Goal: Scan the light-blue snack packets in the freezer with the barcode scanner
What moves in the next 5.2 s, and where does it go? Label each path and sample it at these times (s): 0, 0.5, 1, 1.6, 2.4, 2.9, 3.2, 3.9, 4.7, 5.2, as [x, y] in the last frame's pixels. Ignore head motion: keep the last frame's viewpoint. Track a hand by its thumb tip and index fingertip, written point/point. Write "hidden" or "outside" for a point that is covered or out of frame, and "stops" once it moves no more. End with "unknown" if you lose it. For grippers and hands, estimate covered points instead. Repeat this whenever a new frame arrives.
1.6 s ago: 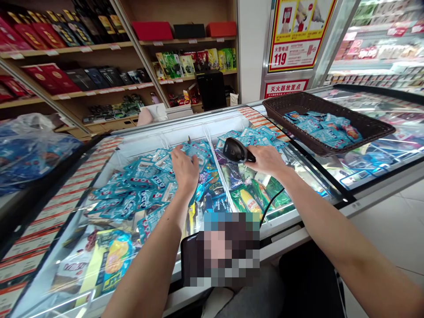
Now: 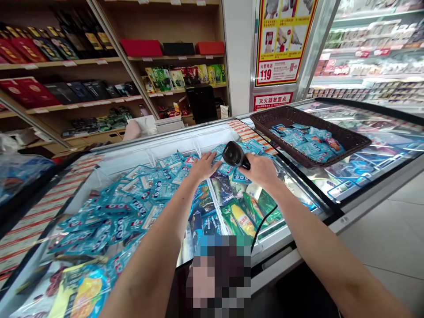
black barcode scanner: [235, 155] [232, 160] [231, 161] [222, 174] [219, 178] [221, 175] [228, 164] [227, 165] [224, 168] [222, 171]
light-blue snack packet: [217, 155] [212, 171] [208, 168] [193, 168] [193, 168] [190, 167] [179, 170] [183, 174] hidden hidden
light-blue snack packet: hidden hidden hidden hidden hidden hidden [216, 181] [215, 181] [194, 174] [186, 171]
left hand: [221, 162]/[216, 152] [219, 174]/[218, 168] [210, 171]/[204, 166] [194, 178]/[187, 176] [194, 177]/[189, 176] [191, 177]/[185, 174] [176, 177]/[169, 169] [212, 189]/[214, 181] [194, 179]/[187, 169] [184, 175]/[179, 168]
right hand: [241, 166]/[247, 161] [239, 171]/[245, 165] [238, 171]/[244, 165] [232, 184]/[235, 174] [231, 187]/[231, 177] [232, 184]/[234, 175] [236, 175]/[241, 167] [234, 176]/[240, 168] [233, 179]/[237, 170] [231, 183]/[234, 172]

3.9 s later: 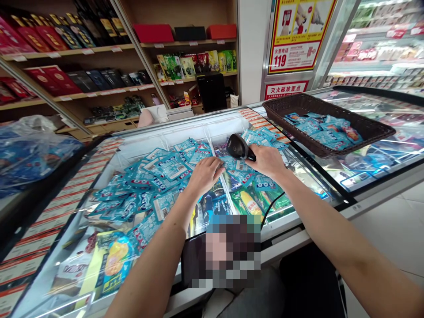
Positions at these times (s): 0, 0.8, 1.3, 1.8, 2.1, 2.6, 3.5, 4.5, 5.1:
black barcode scanner: [239, 148] [236, 151] [234, 154] [230, 162] [229, 163] [228, 163] [242, 145] stops
light-blue snack packet: [227, 163] [207, 155] [200, 152] [198, 151] [199, 150] [198, 150] [188, 162] [181, 164] [181, 164]
left hand: [224, 170]/[225, 164] [208, 159]/[201, 150] [199, 155]/[194, 149] [194, 154]/[190, 153] [193, 153]/[190, 154] [194, 154]/[190, 154] [212, 165]/[213, 162] [226, 170]/[224, 158] [222, 169]/[226, 161]
right hand: [246, 159]/[252, 152] [245, 162]/[248, 154] [243, 165]/[245, 155] [241, 170]/[241, 160] [240, 172]/[240, 162] [240, 172]/[239, 162] [248, 156]/[254, 149] stops

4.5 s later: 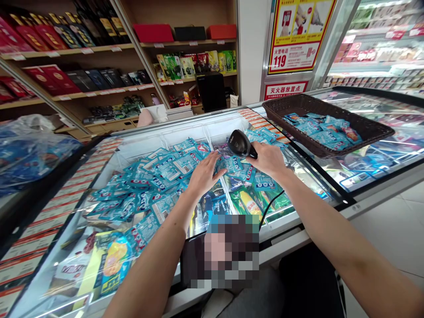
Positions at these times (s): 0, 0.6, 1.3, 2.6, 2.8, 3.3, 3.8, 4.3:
black barcode scanner: [241, 145] [240, 146] [241, 146] [232, 158] [232, 158] [239, 147] stops
light-blue snack packet: [230, 165] [230, 165] [224, 163] [205, 148] [205, 148] [181, 158] [181, 161] [181, 161]
left hand: [225, 170]/[223, 158] [221, 169]/[225, 161] [223, 169]/[218, 160] [204, 157]/[200, 162] [204, 157]/[200, 161] [196, 157]/[186, 149] [228, 174]/[236, 162] [230, 178]/[229, 171]
right hand: [248, 156]/[253, 149] [247, 157]/[253, 150] [247, 157]/[253, 151] [243, 167]/[243, 158] [243, 167]/[244, 158] [247, 158]/[250, 149] stops

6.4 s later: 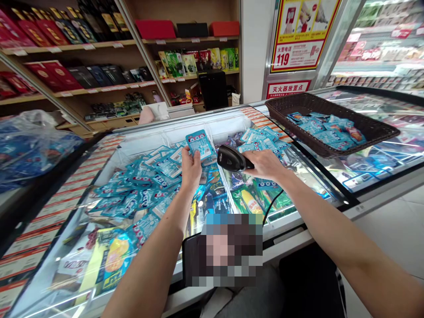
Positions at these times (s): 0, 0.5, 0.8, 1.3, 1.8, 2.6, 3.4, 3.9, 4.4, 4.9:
black barcode scanner: [233, 159] [232, 159] [236, 152] [254, 139] [259, 134] [261, 133] [246, 142] [233, 154] stops
light-blue snack packet: [268, 182] [268, 182] [268, 182] [268, 182] [268, 182] [264, 170] [223, 152] [212, 152] stops
right hand: [245, 168]/[244, 159] [244, 169]/[243, 159] [247, 163]/[248, 154] [258, 150]/[266, 146] [262, 145]/[269, 143] [263, 144]/[270, 141] [252, 153]/[257, 147] [243, 164]/[244, 154] stops

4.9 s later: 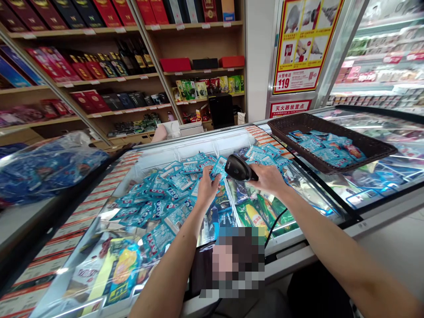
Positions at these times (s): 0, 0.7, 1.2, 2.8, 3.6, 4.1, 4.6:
black barcode scanner: [240, 169] [268, 149] [269, 153] [251, 173] [254, 170] stops
light-blue snack packet: hidden [249, 167] [249, 167] hidden [227, 159] [223, 165] [212, 171]
left hand: [221, 176]/[214, 169] [228, 181]/[229, 177] [232, 174]/[232, 166] unknown
right hand: [249, 179]/[249, 169] [272, 161]/[277, 157] [273, 163]/[279, 160] [262, 182]/[262, 174] [263, 181]/[264, 173] stops

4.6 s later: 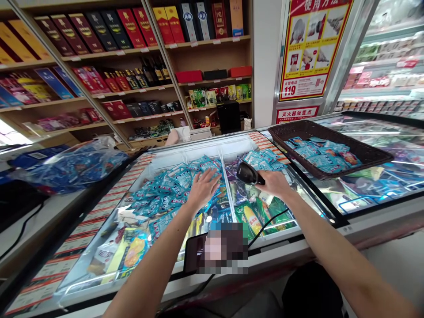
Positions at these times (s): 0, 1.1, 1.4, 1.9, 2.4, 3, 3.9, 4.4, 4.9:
black barcode scanner: [249, 174] [285, 146] [283, 145] [282, 146] [276, 149] [263, 157] [242, 160] [238, 164] [230, 175]
bunch of light-blue snack packets: [263, 161] [268, 158] [265, 161] [253, 168] [245, 169] [243, 175] [238, 179] [238, 179] hidden
light-blue snack packet: hidden hidden hidden hidden hidden hidden [224, 181] [213, 173] [210, 170]
left hand: [216, 184]/[221, 175] [275, 167]/[273, 151] [279, 167]/[278, 155] [270, 174]/[265, 164] [275, 162]/[275, 158] [234, 164]/[235, 159] [237, 188]/[228, 179] [214, 173]/[206, 163] [210, 172]/[208, 162]
right hand: [258, 183]/[259, 176] [283, 154]/[285, 156] [281, 154]/[284, 155] [280, 155]/[282, 157] [274, 158]/[278, 157] [264, 166]/[270, 165] [247, 170]/[251, 166] [243, 175]/[246, 168] [237, 184]/[237, 175]

